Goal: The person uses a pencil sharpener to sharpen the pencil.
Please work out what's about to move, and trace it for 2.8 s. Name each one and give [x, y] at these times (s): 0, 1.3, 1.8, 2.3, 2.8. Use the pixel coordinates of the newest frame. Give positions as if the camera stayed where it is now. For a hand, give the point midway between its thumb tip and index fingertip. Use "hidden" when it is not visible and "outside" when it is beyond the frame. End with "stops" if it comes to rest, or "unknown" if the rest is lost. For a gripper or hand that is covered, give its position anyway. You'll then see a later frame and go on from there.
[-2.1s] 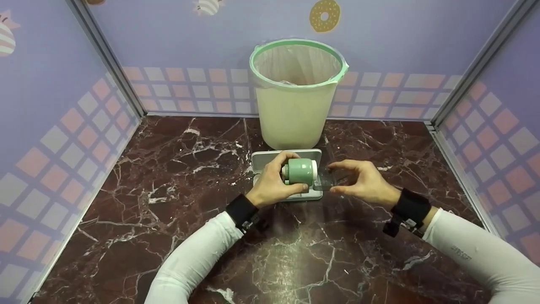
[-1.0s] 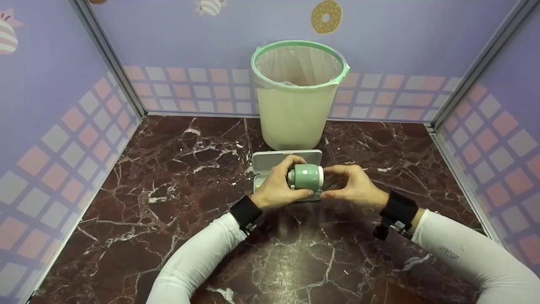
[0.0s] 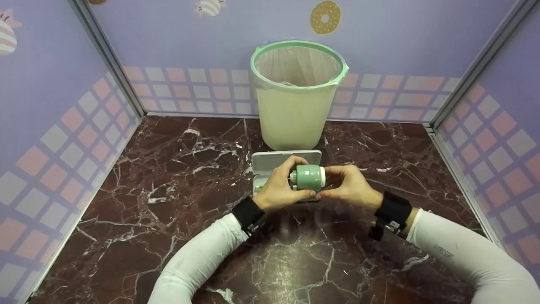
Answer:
green pencil sharpener: [309, 177] [327, 177] [337, 177] [346, 177] [346, 179]
left hand: [309, 176] [325, 177] [336, 177] [341, 177] [342, 177]
right hand: [314, 182] [329, 181] [337, 180] [343, 179] [345, 179]

